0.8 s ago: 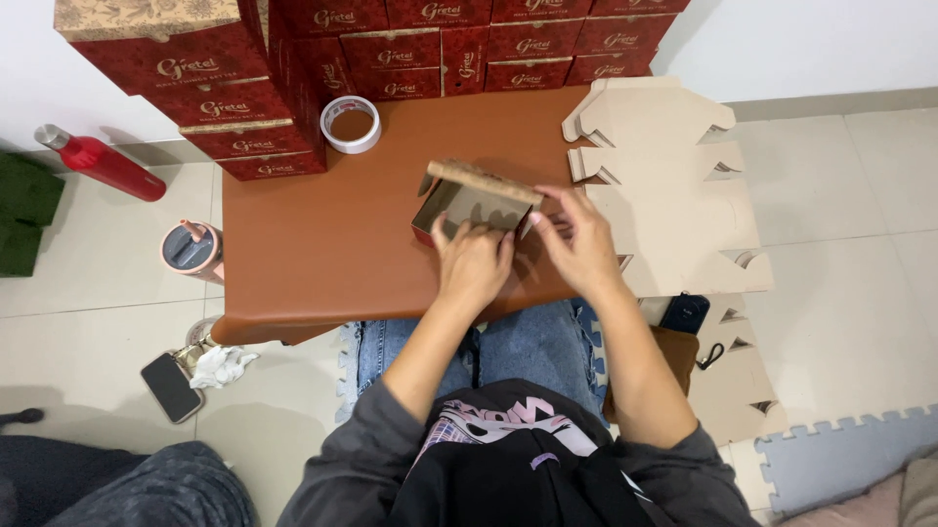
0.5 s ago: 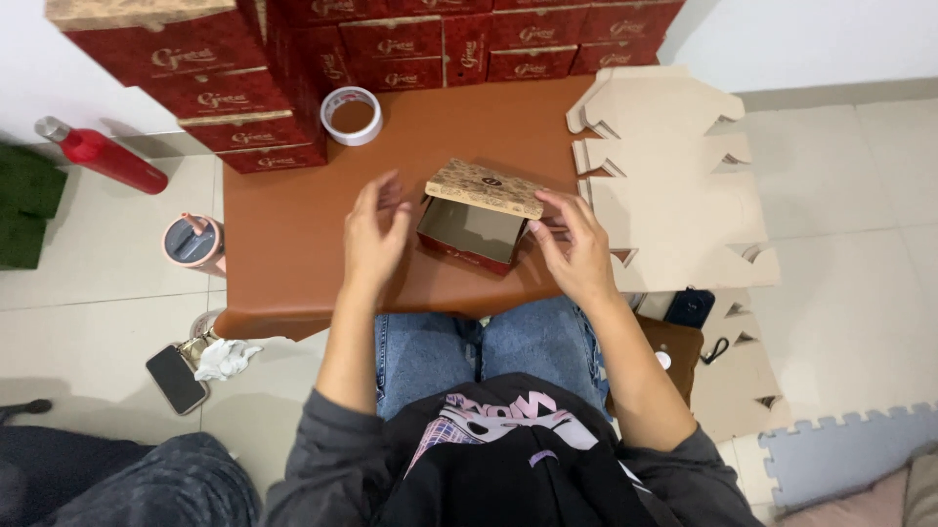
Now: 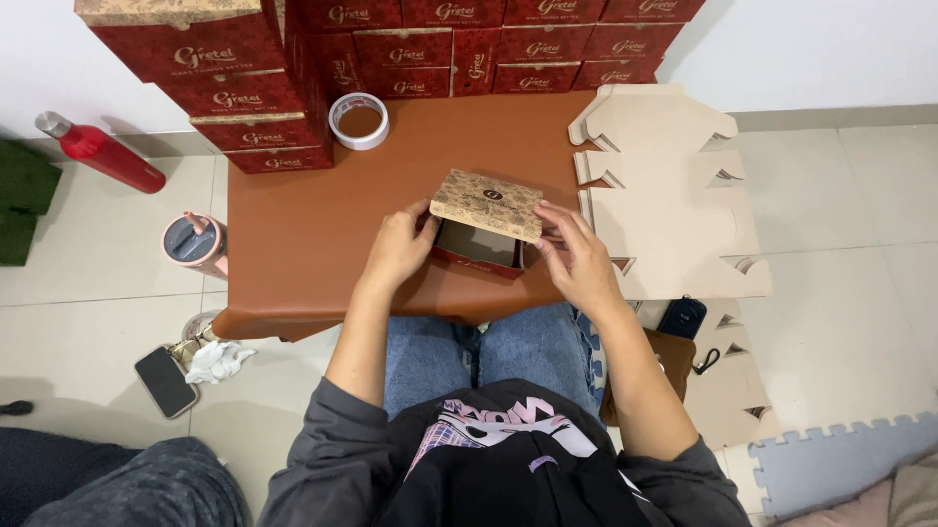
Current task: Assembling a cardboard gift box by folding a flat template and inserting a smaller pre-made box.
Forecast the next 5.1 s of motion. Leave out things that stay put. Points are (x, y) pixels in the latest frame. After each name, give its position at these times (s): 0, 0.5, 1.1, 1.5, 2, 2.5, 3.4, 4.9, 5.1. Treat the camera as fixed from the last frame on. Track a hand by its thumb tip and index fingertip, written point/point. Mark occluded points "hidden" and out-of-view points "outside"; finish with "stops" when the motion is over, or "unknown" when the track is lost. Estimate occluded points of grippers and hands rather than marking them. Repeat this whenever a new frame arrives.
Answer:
red cardboard gift box with tan patterned lid: (485, 222) (480, 221) (496, 233) (493, 226) (494, 224) (483, 201) (453, 212) (486, 200) (490, 192)
left hand: (439, 223)/(433, 204) (440, 231)/(432, 204) (444, 226)/(414, 185) (443, 225)/(430, 191) (432, 216)/(420, 185) (498, 273)/(473, 244) (483, 246)/(482, 244) (472, 272)/(383, 215) (481, 298)/(406, 203)
right hand: (537, 239)/(534, 212) (529, 253)/(524, 223) (555, 212)/(558, 182) (553, 201)/(558, 167) (555, 209)/(571, 160) (541, 185)/(561, 150) (500, 234)/(510, 230) (524, 180)/(533, 176) (536, 182)/(541, 179)

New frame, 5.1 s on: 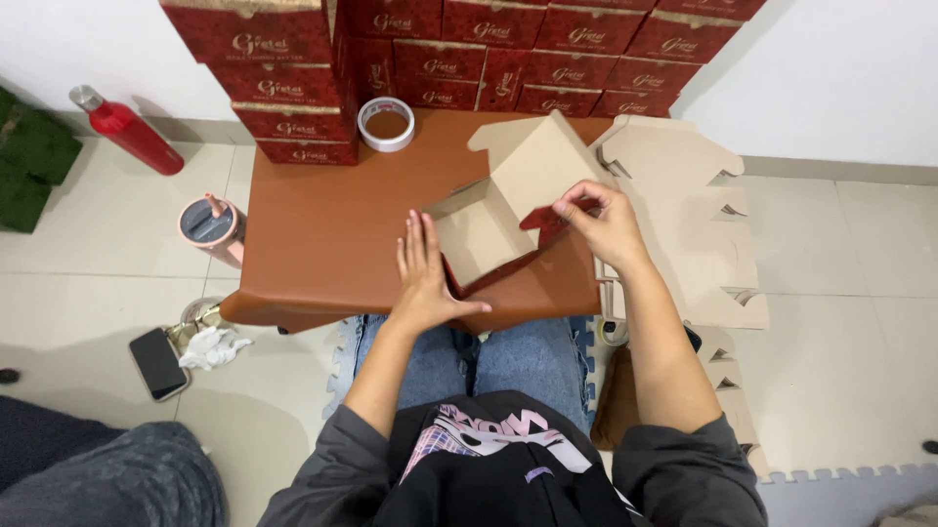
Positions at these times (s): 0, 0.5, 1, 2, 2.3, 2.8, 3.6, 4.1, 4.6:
red cardboard gift box with tan patterned lid: (509, 209) (510, 206) (500, 203) (496, 228) (514, 229) (520, 220) (527, 228) (533, 226) (539, 224)
left hand: (488, 311)/(426, 211) (491, 260)/(433, 163) (506, 249)/(443, 160) (531, 303)/(451, 212) (481, 278)/(446, 241) (479, 198)/(468, 166) (474, 220)/(478, 196) (471, 234)/(494, 174) (483, 240)/(501, 209)
right hand: (554, 206)/(559, 203) (554, 228)/(554, 217) (529, 233)/(530, 229) (545, 247)/(522, 230) (559, 257)/(572, 251) (551, 245)/(587, 212) (571, 256)/(583, 218) (597, 254)/(610, 202) (586, 257)/(574, 227)

